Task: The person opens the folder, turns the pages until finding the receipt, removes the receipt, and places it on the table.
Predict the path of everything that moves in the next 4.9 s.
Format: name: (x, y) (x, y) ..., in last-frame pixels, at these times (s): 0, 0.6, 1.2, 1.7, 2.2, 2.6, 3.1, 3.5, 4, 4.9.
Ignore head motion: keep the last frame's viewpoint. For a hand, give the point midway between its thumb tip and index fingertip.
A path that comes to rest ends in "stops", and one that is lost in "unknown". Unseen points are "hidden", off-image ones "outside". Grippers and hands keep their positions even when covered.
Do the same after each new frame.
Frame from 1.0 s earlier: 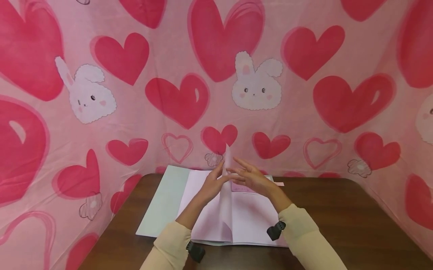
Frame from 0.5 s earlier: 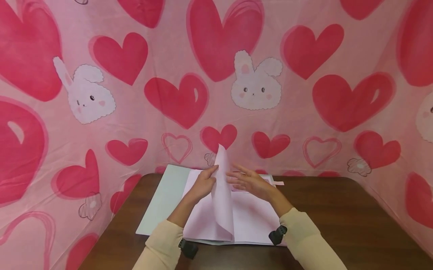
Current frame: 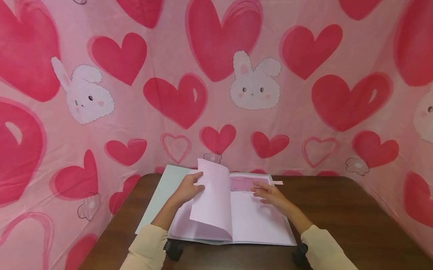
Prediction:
white paper page: (212, 199) (206, 203) stops
left hand: (202, 181) (190, 191) (187, 202) (189, 211) (201, 213) (214, 216) (224, 222) stops
right hand: (254, 189) (264, 208) (269, 209) unknown

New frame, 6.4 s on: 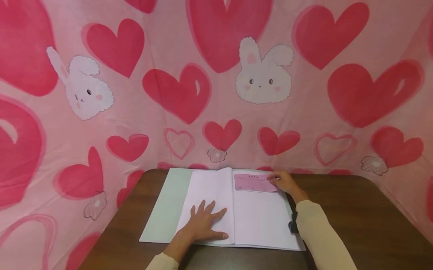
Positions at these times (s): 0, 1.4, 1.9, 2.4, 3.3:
pink receipt: (256, 183) (281, 187) (298, 189) (308, 191) (318, 193)
right hand: (270, 181) (297, 183) (316, 185) (327, 187) (337, 191)

